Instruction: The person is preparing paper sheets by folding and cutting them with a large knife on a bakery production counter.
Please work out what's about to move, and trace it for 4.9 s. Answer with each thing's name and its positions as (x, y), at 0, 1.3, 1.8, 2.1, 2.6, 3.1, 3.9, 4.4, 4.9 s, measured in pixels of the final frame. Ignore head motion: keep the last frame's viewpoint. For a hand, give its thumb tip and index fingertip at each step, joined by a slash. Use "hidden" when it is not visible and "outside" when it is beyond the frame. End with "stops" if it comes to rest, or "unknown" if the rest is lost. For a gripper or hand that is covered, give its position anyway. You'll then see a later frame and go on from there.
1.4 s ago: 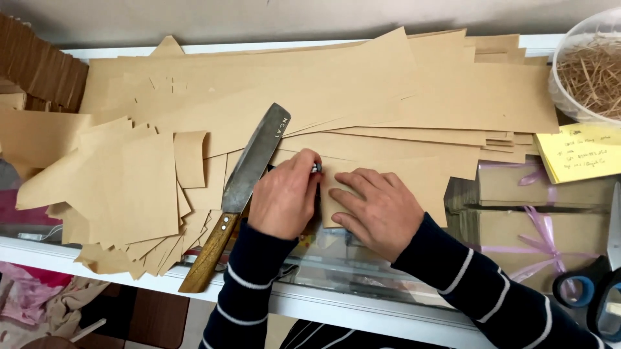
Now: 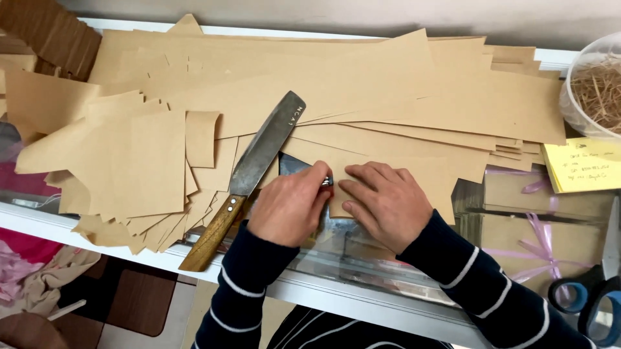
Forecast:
large knife with wooden handle: (245, 178) (245, 178) (245, 178) (245, 178) (245, 178) (245, 178) (248, 179) (250, 196) (267, 206)
red lighter: (326, 182) (324, 207) (305, 221) (308, 224) (297, 229) stops
folded brown paper sheet: (388, 192) (387, 191) (373, 188) (377, 187) (364, 209) (348, 215) (387, 184) (420, 172) (421, 173)
left hand: (326, 194)/(322, 187) (324, 222)/(321, 221) (308, 226)/(300, 195) (310, 219)/(303, 193) (321, 210)/(310, 183) (299, 202)/(300, 206) (251, 205)/(229, 185) (251, 224)/(224, 203) (258, 235)/(235, 216)
right hand: (344, 203)/(342, 185) (347, 205)/(343, 185) (363, 189)/(363, 162) (369, 196)/(394, 147) (379, 188)/(386, 187) (367, 219)/(358, 214) (392, 187)/(385, 191) (427, 174)/(415, 175) (429, 175)/(416, 173)

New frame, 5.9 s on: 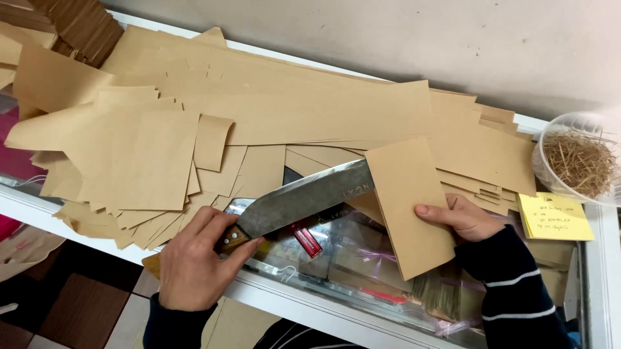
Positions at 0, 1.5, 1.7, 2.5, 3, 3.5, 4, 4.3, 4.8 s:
large knife with wooden handle: (269, 214) (303, 215) (308, 214) (289, 212) (314, 209) (297, 217) (283, 215) (298, 216) (295, 215)
folded brown paper sheet: (410, 207) (378, 226) (380, 227) (388, 223) (380, 228) (385, 225) stops
left hand: (260, 240)/(238, 221) (300, 236)/(277, 216) (301, 235)/(279, 215) (285, 238)/(262, 214) (311, 231)/(289, 215) (294, 241)/(270, 221) (282, 240)/(257, 220) (297, 240)/(273, 221) (293, 239)/(269, 218)
right hand: (419, 211)/(407, 209) (386, 232)/(378, 233) (387, 232)/(380, 235) (395, 228)/(386, 228) (388, 232)/(380, 231) (392, 229)/(383, 230) (396, 228)/(387, 228) stops

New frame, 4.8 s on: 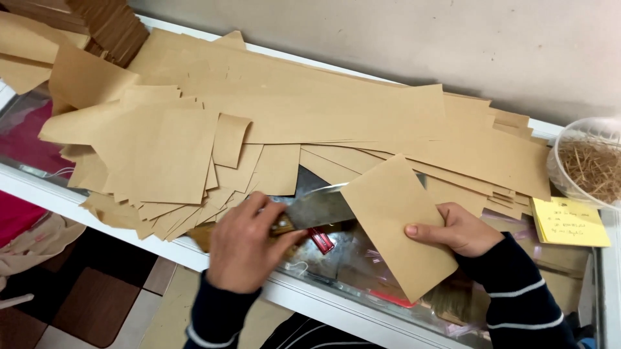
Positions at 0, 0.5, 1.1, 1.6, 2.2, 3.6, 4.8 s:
large knife with wooden handle: (308, 211) (332, 211) (306, 214) (321, 215) (334, 213) (298, 215) (314, 215)
folded brown paper sheet: (400, 227) (396, 229) (398, 229) (391, 235) (391, 238) (387, 240) (379, 256)
left hand: (305, 235)/(282, 213) (330, 230)/(308, 215) (305, 237)/(281, 219) (309, 240)/(294, 215) (325, 236)/(312, 212) (290, 240)/(275, 217) (304, 240)/(284, 218)
right hand: (408, 231)/(400, 231) (404, 235)/(396, 239) (406, 235)/(397, 234) (391, 241)/(397, 243) (390, 244)/(396, 246) (385, 248)/(392, 251) (391, 260)/(379, 253)

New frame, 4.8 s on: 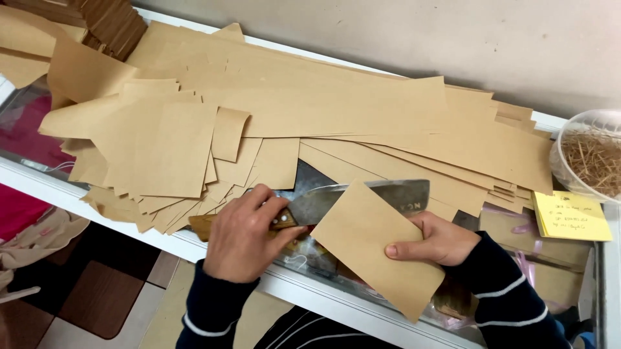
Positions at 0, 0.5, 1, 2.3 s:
large knife with wooden handle: (311, 207) (266, 190) (268, 203) (253, 209)
folded brown paper sheet: (378, 248) (385, 217) (379, 212) (122, 142)
left hand: (303, 232)/(282, 210) (268, 212)/(243, 203) (266, 225)/(247, 197) (122, 171)/(69, 147)
right hand: (389, 252)/(377, 245) (397, 224)/(385, 225) (395, 217)/(380, 220) (357, 267)/(341, 272)

